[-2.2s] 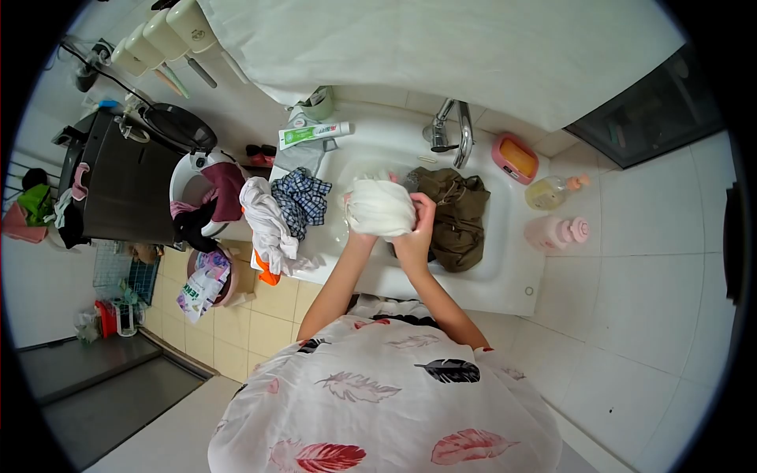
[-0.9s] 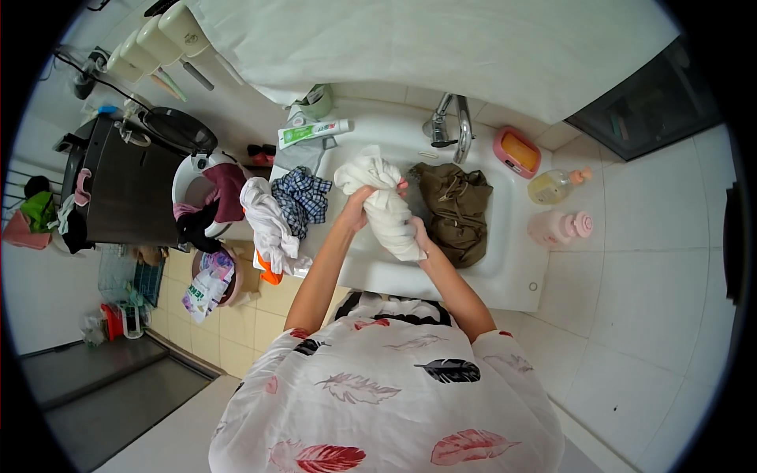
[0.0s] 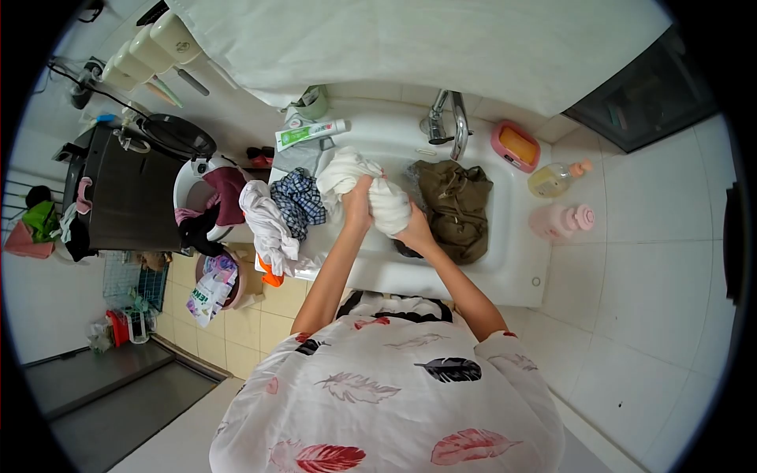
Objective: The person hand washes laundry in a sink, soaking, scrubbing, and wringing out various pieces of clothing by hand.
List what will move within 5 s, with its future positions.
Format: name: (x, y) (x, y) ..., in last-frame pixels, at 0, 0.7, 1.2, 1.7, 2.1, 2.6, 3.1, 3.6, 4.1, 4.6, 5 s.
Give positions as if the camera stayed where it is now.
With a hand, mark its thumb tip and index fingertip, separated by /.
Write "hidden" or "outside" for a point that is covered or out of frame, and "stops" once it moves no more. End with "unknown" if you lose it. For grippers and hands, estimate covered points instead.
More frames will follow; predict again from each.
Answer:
cream white garment: (374, 195) (372, 199) (373, 198) (373, 192) (376, 205) (357, 212) (362, 238) (367, 251) (369, 250) (375, 246) (358, 240)
left hand: (366, 176)/(374, 170) (365, 173)/(381, 173) (353, 172)/(365, 171) (364, 177)/(366, 172) (368, 189)/(382, 185) (346, 184)/(362, 182) (366, 210)/(387, 211) (386, 223)/(395, 231) (385, 233)/(361, 204) (389, 246)/(376, 205) (366, 229)/(365, 219)
right hand: (385, 222)/(397, 193) (386, 233)/(372, 232) (388, 243)/(401, 204) (387, 226)/(399, 199) (396, 247)/(382, 231) (399, 223)/(387, 200) (389, 173)/(358, 189) (375, 187)/(381, 178) (384, 193)/(386, 187) (392, 199)/(382, 203) (392, 187)/(383, 194)

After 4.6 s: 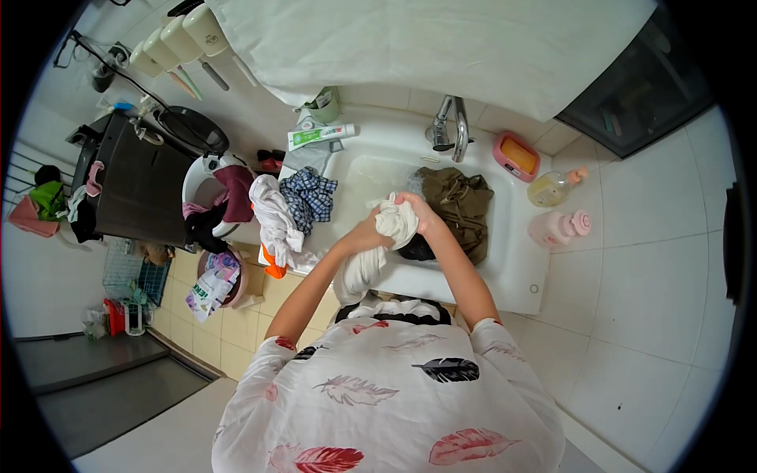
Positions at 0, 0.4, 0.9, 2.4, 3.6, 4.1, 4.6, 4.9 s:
cream white garment: (377, 242) (360, 237) (364, 242) (372, 245) (370, 256) (278, 188) (274, 206) (272, 209)
left hand: (390, 243)/(380, 205) (369, 225)/(369, 217) (373, 218)/(379, 226) (382, 235)/(387, 210) (378, 249)/(367, 245) (282, 211)/(270, 190) (291, 210)/(281, 180) (292, 212)/(287, 181)
right hand: (396, 198)/(386, 202) (396, 187)/(387, 194) (378, 188)/(377, 186) (399, 188)/(394, 189) (366, 214)/(373, 214) (280, 160)/(295, 155) (308, 178)/(316, 179) (327, 195)/(339, 176)

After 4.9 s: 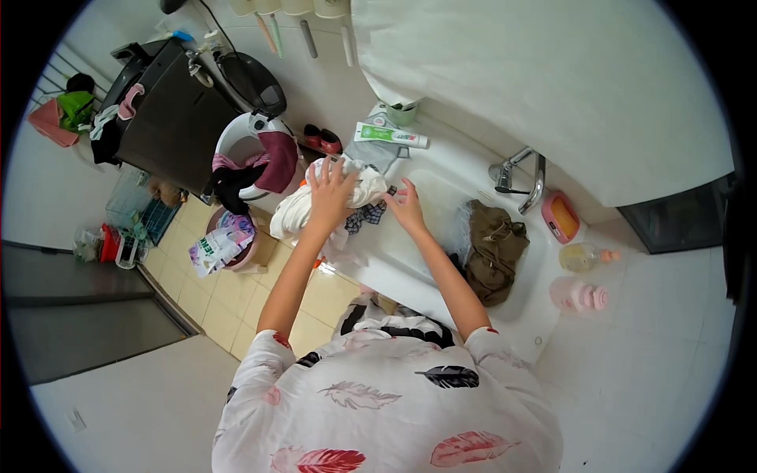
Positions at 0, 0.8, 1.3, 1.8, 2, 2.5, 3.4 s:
dark navy garment: (455, 265) (450, 272) (460, 251) (451, 230) (444, 240) (438, 232) (439, 218)
left hand: (350, 208)/(356, 176) (421, 274)/(429, 257) (437, 276)/(441, 242) (399, 231)/(407, 217) (395, 234)/(408, 218) (416, 259)/(434, 231) (410, 221)/(410, 205)
right hand: (386, 200)/(401, 185) (447, 263)/(454, 265) (471, 232)/(464, 234) (480, 213)/(474, 211) (480, 233)/(478, 232) (428, 269)/(435, 243) (445, 212)/(454, 205)

